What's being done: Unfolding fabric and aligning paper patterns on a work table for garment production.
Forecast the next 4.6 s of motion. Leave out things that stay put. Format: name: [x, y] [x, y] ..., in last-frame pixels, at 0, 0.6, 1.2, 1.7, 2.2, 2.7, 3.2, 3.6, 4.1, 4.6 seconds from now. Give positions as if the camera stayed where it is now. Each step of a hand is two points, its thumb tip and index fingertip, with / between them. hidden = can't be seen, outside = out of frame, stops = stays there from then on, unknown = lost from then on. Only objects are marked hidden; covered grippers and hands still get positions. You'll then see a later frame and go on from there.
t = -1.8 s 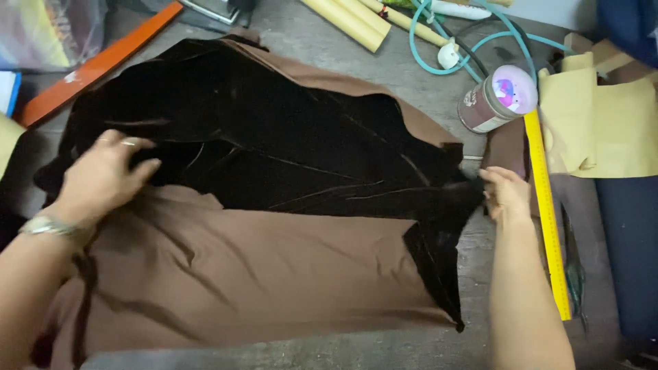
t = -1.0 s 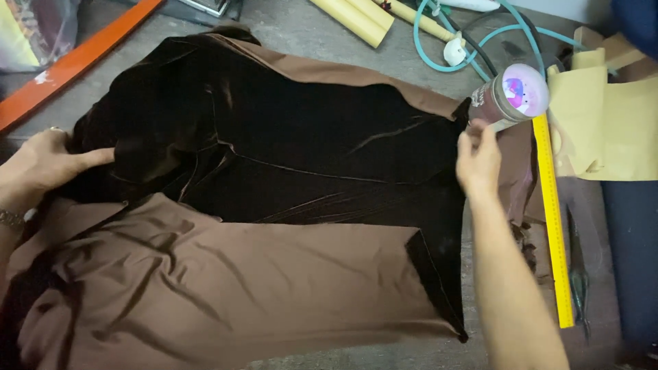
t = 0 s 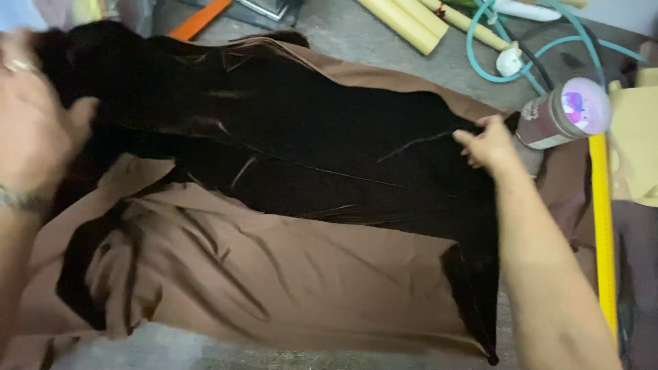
dark brown velvet fabric with lighter backing: [262, 195] [272, 189] [275, 184] [283, 184] [264, 190] [252, 193] [254, 224] [259, 219] [269, 213] [269, 210]
left hand: [107, 104]/[73, 48] [206, 136]/[203, 106] [216, 123]/[204, 91] [214, 253]/[222, 209] [159, 337]/[156, 303] [72, 330]/[108, 315] [155, 294]/[170, 275] [165, 180]/[165, 145] [206, 166]/[209, 148] [193, 124]/[189, 123]
right hand: [458, 133]/[478, 125] [495, 124]/[506, 115] [497, 133]/[512, 117] [524, 222]/[523, 218] [477, 310]/[498, 301] [502, 326]/[508, 327] [502, 279]/[504, 279] [475, 227]/[486, 229] [500, 213]/[504, 214] [489, 168]/[497, 169]

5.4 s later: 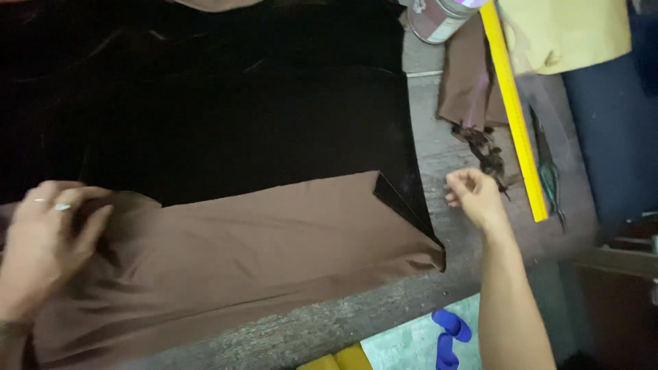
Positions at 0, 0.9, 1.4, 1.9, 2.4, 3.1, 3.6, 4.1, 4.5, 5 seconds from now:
dark brown velvet fabric with lighter backing: [195, 170] [257, 171] [249, 165] [176, 185] [177, 194] [167, 189] [177, 153] [189, 154] stops
left hand: [110, 208]/[109, 192] [395, 186]/[395, 179] [392, 184]/[405, 167] [167, 206]/[172, 197] [11, 241]/outside outside [53, 156]/[42, 145] [64, 155]/[63, 119] [162, 217]/[135, 180] [147, 336]/[147, 302]
right hand: [450, 178]/[449, 181] [463, 254]/[455, 248] [457, 243]/[457, 241] [394, 177]/[406, 161] [408, 168]/[409, 166] [434, 193]/[429, 185] [404, 133]/[408, 129] [447, 112]/[443, 98] [370, 188]/[376, 162] [437, 211]/[450, 206]

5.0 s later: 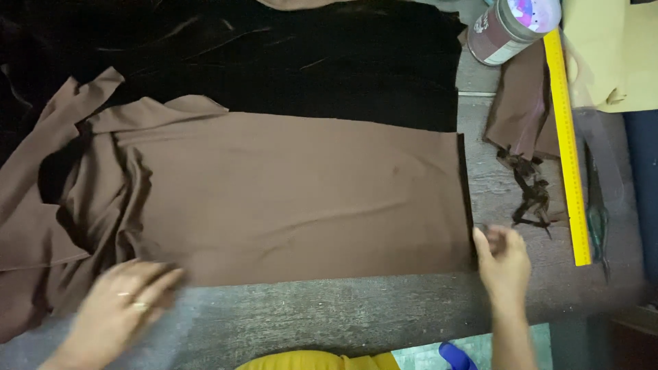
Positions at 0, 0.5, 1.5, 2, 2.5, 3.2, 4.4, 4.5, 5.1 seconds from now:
dark brown velvet fabric with lighter backing: [236, 139] [234, 152] [243, 154] [256, 148] [369, 152] [369, 152] [369, 152] [369, 152] [231, 147]
left hand: [170, 303]/[177, 269] [102, 286]/[112, 283] [236, 147]/[233, 135] [227, 136]/[227, 129] [339, 229]/[344, 189] [344, 251]/[355, 210] [336, 240]/[345, 206] [316, 212]/[320, 173] [155, 114]/[122, 89]
right hand: [474, 234]/[488, 231] [474, 263]/[487, 267] [455, 164]/[467, 162] [467, 165]/[471, 159] [359, 202]/[376, 174] [394, 218]/[420, 191] [385, 203]/[387, 177] [373, 192]/[374, 164] [418, 167]/[431, 145]

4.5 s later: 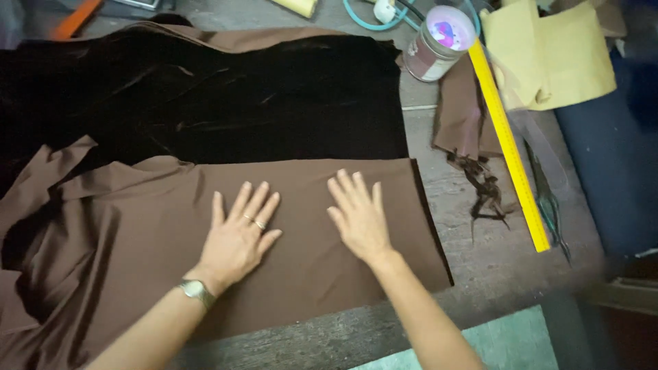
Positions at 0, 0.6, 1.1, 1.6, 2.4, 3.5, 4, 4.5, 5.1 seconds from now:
dark brown velvet fabric with lighter backing: [211, 180] [195, 183] [208, 185] stops
left hand: [279, 234]/[278, 197] [116, 161]/[82, 141] [53, 147]/[52, 142] [118, 170]/[95, 183] [148, 146]/[158, 136] [16, 174]/[11, 184] outside [59, 184]/[47, 166] [78, 153]/[77, 139]
right hand: [332, 209]/[330, 182] [370, 180]/[380, 159] [366, 184]/[378, 162] stops

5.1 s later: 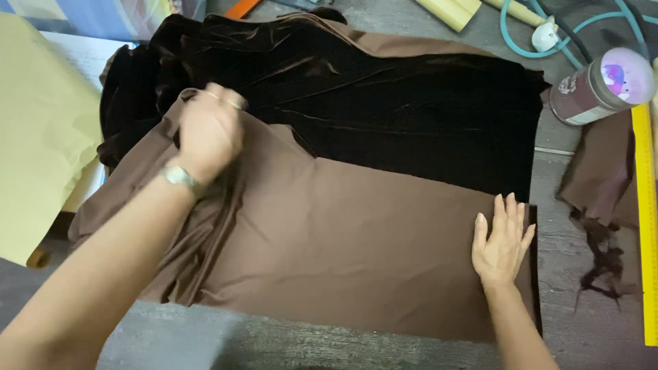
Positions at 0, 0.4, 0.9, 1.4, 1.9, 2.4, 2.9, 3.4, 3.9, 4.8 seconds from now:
yellow paper pattern piece: [41, 132] [41, 132] [41, 132] [41, 132] [41, 132] [41, 132] [41, 132] [23, 142] [124, 193] [342, 302]
left hand: [234, 124]/[236, 111] [265, 126]/[266, 111] [295, 126]/[292, 121] [305, 209]/[310, 174] [283, 277]/[286, 236] [183, 248]/[183, 222] outside outside unknown
right hand: [482, 216]/[499, 197] [481, 216]/[498, 197] [481, 216]/[498, 197] [481, 216]/[498, 197] [464, 261]/[483, 236] [480, 269]/[496, 247] [431, 250]/[427, 231] [397, 244]/[386, 234] [373, 229]/[361, 219] [486, 324]/[489, 300]

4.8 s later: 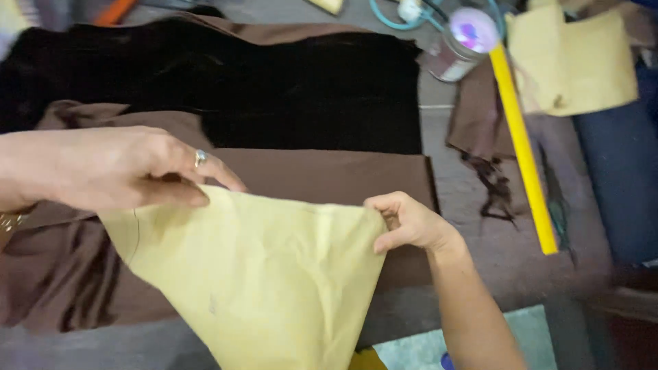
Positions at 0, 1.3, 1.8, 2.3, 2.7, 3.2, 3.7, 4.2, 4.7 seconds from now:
yellow paper pattern piece: [262, 277] [315, 233] [298, 221] [302, 235] [300, 232] [286, 224] [284, 218] stops
left hand: [203, 201]/[243, 204] [257, 225]/[246, 223] [244, 212]/[232, 203] [242, 238]/[217, 224] [235, 240]/[206, 236] [233, 239]/[203, 233] [230, 241]/[213, 223] [230, 240]/[218, 212] [226, 249]/[215, 230]
right hand: [369, 249]/[373, 230] [400, 249]/[395, 220] [415, 235]/[418, 224] [420, 237]/[425, 241] [419, 236]/[426, 241] [412, 257]/[423, 244] [412, 262]/[423, 254] [416, 255]/[428, 260] [415, 257]/[427, 261]

